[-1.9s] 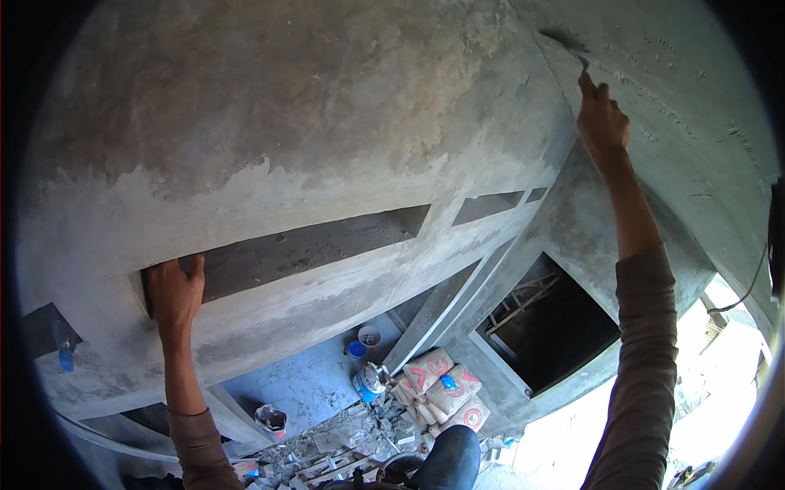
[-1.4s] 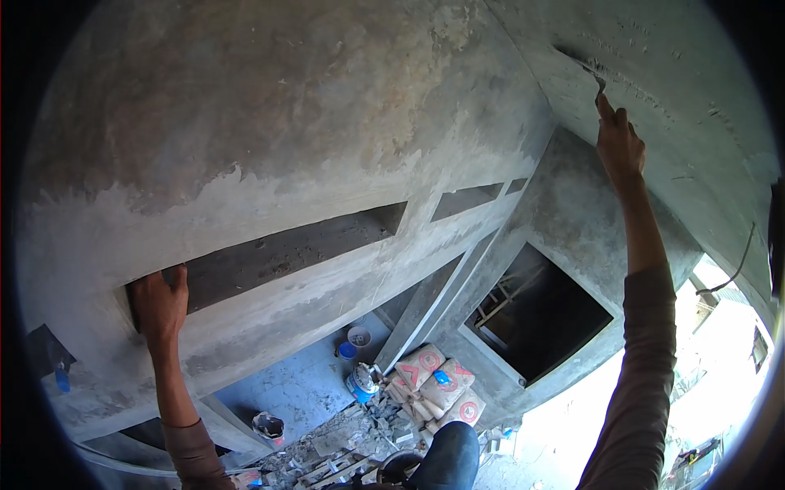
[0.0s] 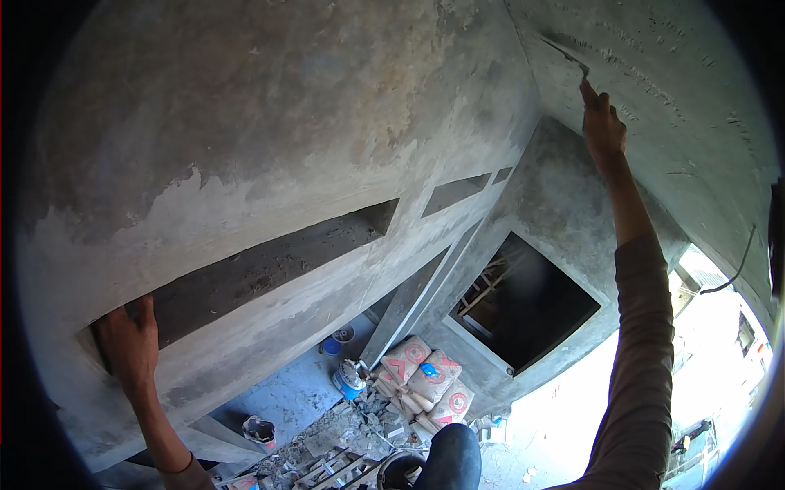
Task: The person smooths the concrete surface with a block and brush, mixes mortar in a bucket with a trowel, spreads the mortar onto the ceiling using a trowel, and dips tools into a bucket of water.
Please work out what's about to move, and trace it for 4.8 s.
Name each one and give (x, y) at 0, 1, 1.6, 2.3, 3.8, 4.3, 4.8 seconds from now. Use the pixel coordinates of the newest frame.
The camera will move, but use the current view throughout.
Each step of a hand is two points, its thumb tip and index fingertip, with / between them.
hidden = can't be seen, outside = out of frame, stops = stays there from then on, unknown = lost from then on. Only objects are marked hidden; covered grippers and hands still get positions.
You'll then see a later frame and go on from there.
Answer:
pointed trowel with wooden handle: (577, 64) (584, 65) (708, 79) outside hidden hidden outside
right hand: (594, 104)/(586, 77) (581, 98)/(582, 74) (692, 139)/(713, 113) (630, 30)/outside unknown

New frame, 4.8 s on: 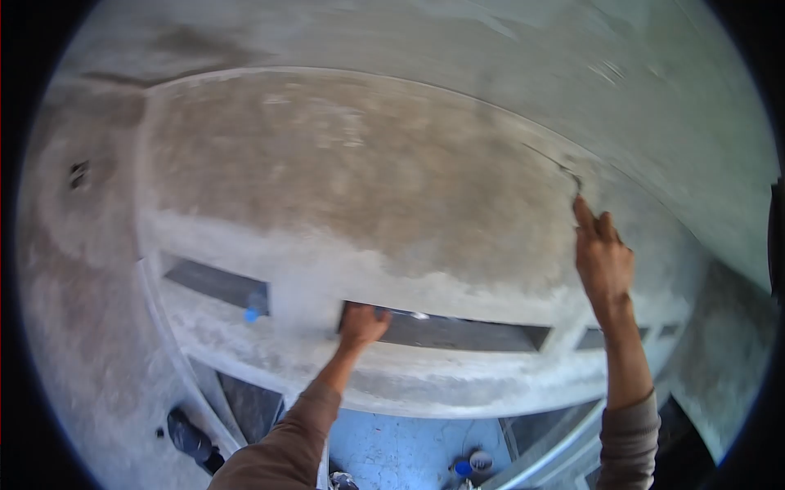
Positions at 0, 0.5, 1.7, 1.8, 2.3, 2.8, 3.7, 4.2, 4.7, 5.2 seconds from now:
pointed trowel with wooden handle: (564, 169) (656, 180) (610, 181) (597, 167) (659, 341) (586, 486) hidden hidden hidden hidden
left hand: (386, 312)/(372, 299) (383, 314)/(375, 295) (385, 313)/(374, 295) (385, 312)/(374, 294) (389, 315)/(382, 297) (449, 489)/(460, 480) outside outside outside outside
right hand: (588, 233)/(581, 198) (682, 248)/(674, 217) (626, 234)/(620, 207) (606, 204)/(597, 178) (643, 378)/(654, 366) outside unknown

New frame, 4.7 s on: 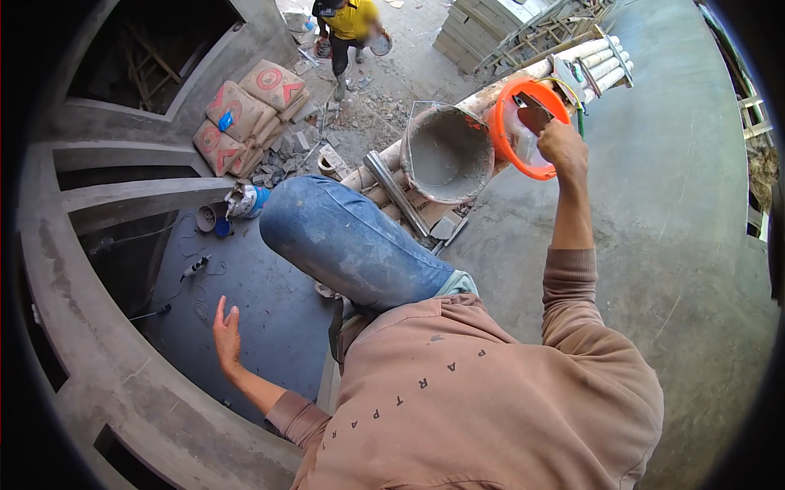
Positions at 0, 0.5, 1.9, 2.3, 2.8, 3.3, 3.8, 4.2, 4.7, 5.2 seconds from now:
pointed trowel with wooden handle: (535, 120) (458, 136) (452, 129) (479, 154) (451, 194) (441, 180) (440, 168) (442, 164) (463, 166) (434, 178)
mortar-coated bucket: (448, 153) (448, 153) (450, 152) (452, 170) stops
left hand: (237, 308)/(226, 297) (253, 279)/(243, 270) (418, 159)/(422, 135) (439, 178)/(447, 153) (429, 179)/(433, 153) (422, 178)/(423, 151) (417, 182)/(417, 155) stops
right hand: (545, 134)/(553, 138) (467, 158)/(469, 157) (493, 158)/(479, 141) (498, 175)/(493, 159) (459, 205)/(461, 217) (445, 197)/(448, 200) (452, 186)/(452, 187) (446, 182)/(452, 184) (458, 183)/(460, 183) (448, 196)/(449, 192)

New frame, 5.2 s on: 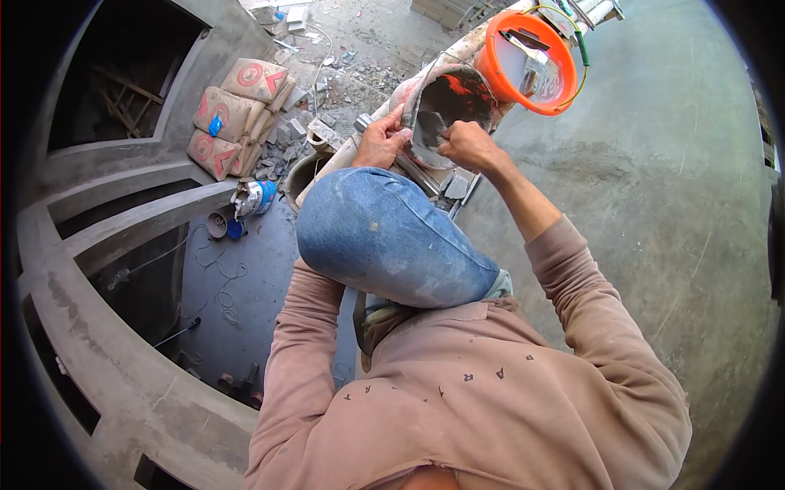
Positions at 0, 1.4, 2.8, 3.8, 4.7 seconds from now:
pointed trowel with wooden handle: (433, 127) (450, 121) (451, 146) (433, 129) (437, 119)
green-backed sponge block: hidden hidden hidden (536, 84) (444, 104)
left hand: (410, 133)/(404, 106) (409, 142)/(401, 113) (119, 243)/(111, 224) (464, 149)/(452, 139) (422, 147)/(421, 135)
right hand: (452, 144)/(452, 141) (457, 139)/(461, 138) (472, 118)/(480, 132) (538, 102)/(543, 92) (463, 130)/(463, 108)

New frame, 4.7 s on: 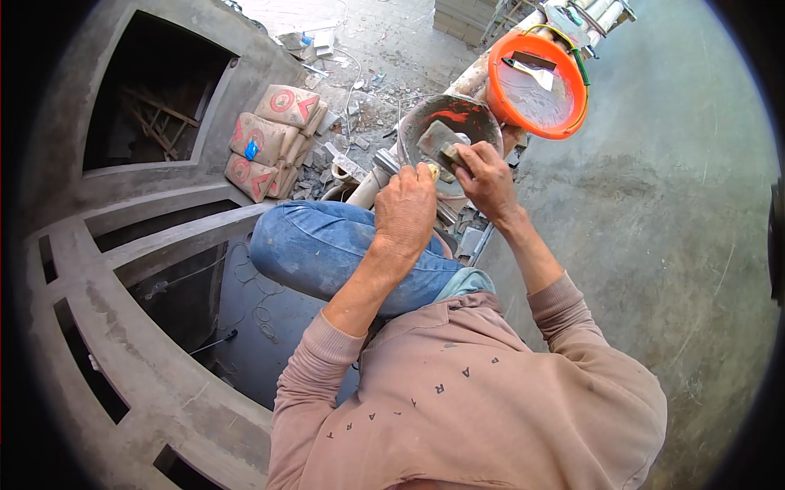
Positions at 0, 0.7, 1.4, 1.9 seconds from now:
pointed trowel with wooden handle: (433, 162) (435, 158) (441, 151) (425, 145)
green-backed sponge block: (442, 145) (488, 127) (491, 134) (488, 148)
left hand: (420, 189)/(419, 179) (419, 202)/(408, 184) (419, 205)/(402, 181) (411, 188)/(403, 171)
right hand: (462, 168)/(460, 147) (497, 133)/(497, 127) (502, 138)/(496, 137) (507, 151)/(499, 151)

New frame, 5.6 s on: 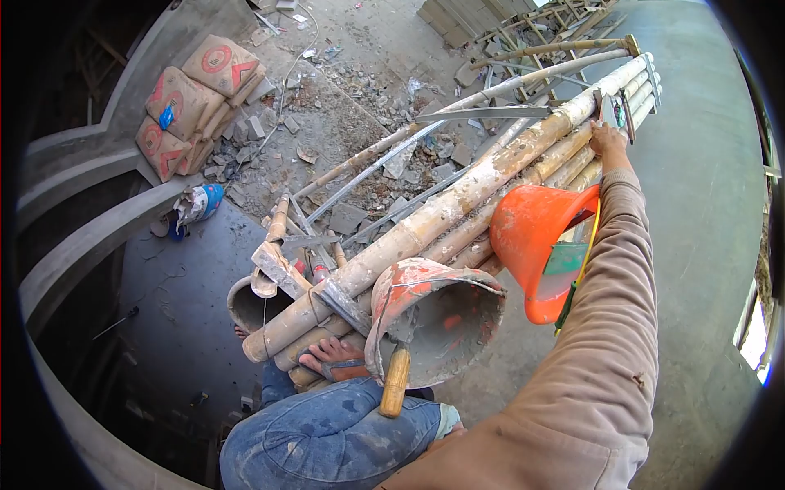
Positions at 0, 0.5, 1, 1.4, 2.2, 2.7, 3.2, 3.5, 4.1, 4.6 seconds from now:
green-backed sponge block: (567, 258) (567, 258) (567, 258) (567, 258) (567, 258) (567, 258) (567, 258) (567, 258) (567, 258) (551, 264)
red and grey plastic smoothing sheet: hidden hidden (604, 98) (616, 81) outside hidden hidden outside outside outside
yellow bucket handle with green grip: (565, 307) (565, 307) (565, 307) (565, 307) (565, 307) (565, 307) (565, 307) (565, 307) (657, 290) (650, 265)

